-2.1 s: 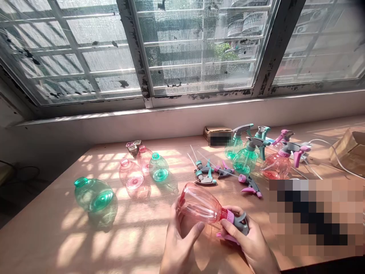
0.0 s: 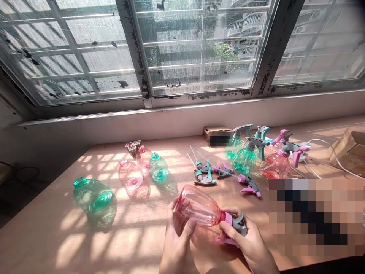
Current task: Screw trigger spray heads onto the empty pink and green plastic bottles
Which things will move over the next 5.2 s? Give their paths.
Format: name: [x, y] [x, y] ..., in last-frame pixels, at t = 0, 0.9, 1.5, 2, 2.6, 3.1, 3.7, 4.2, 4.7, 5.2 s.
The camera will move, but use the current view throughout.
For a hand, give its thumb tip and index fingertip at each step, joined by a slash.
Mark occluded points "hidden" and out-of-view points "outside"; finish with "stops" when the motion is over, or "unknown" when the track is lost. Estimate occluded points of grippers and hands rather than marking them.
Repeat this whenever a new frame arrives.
pink plastic bottle: [198, 206] [198, 206] [197, 206] [196, 206] [198, 206] [199, 205] [200, 204] [202, 203] [200, 204] [199, 216]
pink and grey trigger spray head: [236, 225] [236, 225] [236, 223] [233, 225] [237, 224] [238, 223] [237, 222] [240, 222] [239, 223] [246, 235]
left hand: [191, 215]/[180, 198] [197, 216]/[180, 195] [195, 214]/[179, 193] [197, 214]/[179, 194] [195, 214]/[180, 195] [196, 214]/[180, 195] [199, 218]/[179, 194] [201, 217]/[182, 194] [193, 216]/[180, 195] [190, 229]/[182, 207]
right hand: [221, 221]/[221, 214] [221, 218]/[222, 213] [220, 218]/[221, 211] [218, 220]/[219, 214] [220, 218]/[222, 212] [223, 216]/[224, 210] [222, 218]/[222, 211] [225, 216]/[225, 209] [223, 218]/[223, 211] [227, 233]/[226, 222]

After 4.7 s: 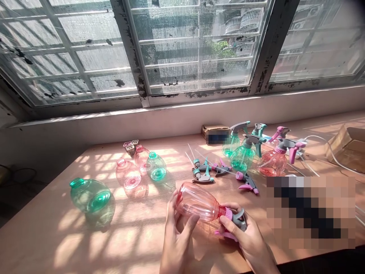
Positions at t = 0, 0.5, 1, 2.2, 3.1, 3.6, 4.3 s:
pink plastic bottle: [198, 202] [196, 214] [196, 221] [200, 229] [199, 220] [194, 225] [193, 239]
pink and grey trigger spray head: [236, 219] [242, 231] [249, 244] [258, 259] [255, 253] [249, 254] [254, 259]
left hand: [190, 213]/[178, 194] [187, 226]/[179, 205] [176, 239]/[171, 208] [178, 256]/[167, 217] [189, 232]/[177, 203] [175, 228]/[174, 199] [180, 260]/[172, 203]
right hand: [220, 215]/[221, 208] [224, 230]/[223, 219] [226, 243]/[224, 226] [231, 260]/[228, 241] [231, 247]/[225, 231] [227, 253]/[222, 238] [232, 262]/[223, 240]

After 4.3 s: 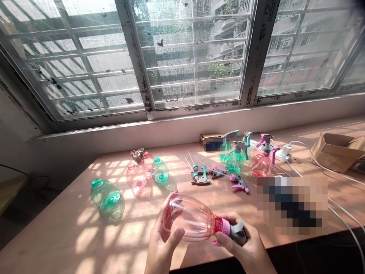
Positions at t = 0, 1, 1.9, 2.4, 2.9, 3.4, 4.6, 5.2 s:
pink plastic bottle: [190, 218] [190, 229] [193, 230] [193, 224] [191, 217] [195, 218] [189, 226] [190, 223]
pink and grey trigger spray head: [235, 231] [236, 235] [238, 237] [238, 233] [232, 224] [238, 227] [233, 233] [236, 230]
left hand: [180, 224]/[174, 194] [170, 237]/[175, 197] [179, 224]/[180, 205] [185, 233]/[175, 195] [189, 229]/[175, 193] [188, 232]/[176, 199] [180, 250]/[166, 197] [180, 247]/[171, 195]
right hand: [218, 231]/[214, 222] [217, 239]/[214, 226] [218, 237]/[217, 228] [218, 235]/[218, 226] [215, 225]/[214, 219] [221, 226]/[219, 219] [215, 239]/[213, 227] [217, 233]/[217, 222]

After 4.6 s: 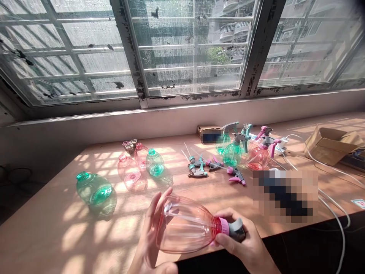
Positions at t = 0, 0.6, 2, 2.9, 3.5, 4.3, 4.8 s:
pink plastic bottle: [186, 225] [187, 221] [191, 215] [193, 216] [194, 216] [190, 215] [192, 211]
pink and grey trigger spray head: [233, 229] [235, 227] [236, 223] [238, 228] [239, 224] [233, 226] [234, 225]
left hand: [177, 254]/[162, 194] [177, 250]/[166, 191] [190, 237]/[169, 190] [185, 235]/[172, 193] [189, 238]/[172, 194] [182, 229]/[173, 193] [187, 230]/[173, 192]
right hand: [215, 237]/[210, 223] [217, 230]/[215, 218] [217, 223]/[215, 214] [220, 229]/[217, 220] [222, 226]/[218, 222] [217, 223]/[215, 223] [220, 221]/[216, 225]

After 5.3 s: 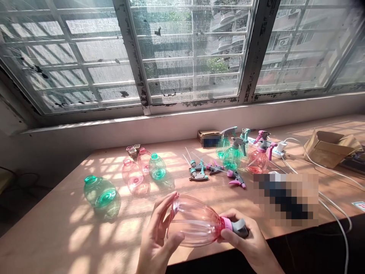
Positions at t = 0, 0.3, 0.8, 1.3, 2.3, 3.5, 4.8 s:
pink plastic bottle: [194, 221] [198, 233] [191, 250] [192, 237] [190, 195] [214, 158] [214, 160]
pink and grey trigger spray head: [237, 228] [239, 232] [233, 245] [232, 224] [229, 186] [217, 138] [221, 144]
left hand: [177, 234]/[171, 199] [174, 273]/[171, 212] [156, 266]/[172, 235] [168, 210]/[179, 202] [159, 214]/[161, 192] [176, 204]/[181, 200] [155, 204]/[161, 202]
right hand: [220, 230]/[217, 228] [229, 219]/[217, 230] [220, 225]/[220, 251] unknown

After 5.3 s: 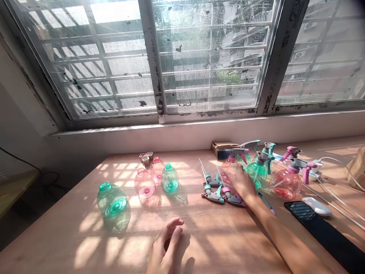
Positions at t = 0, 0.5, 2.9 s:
pink and grey trigger spray head: [233, 199] [233, 199] [286, 207]

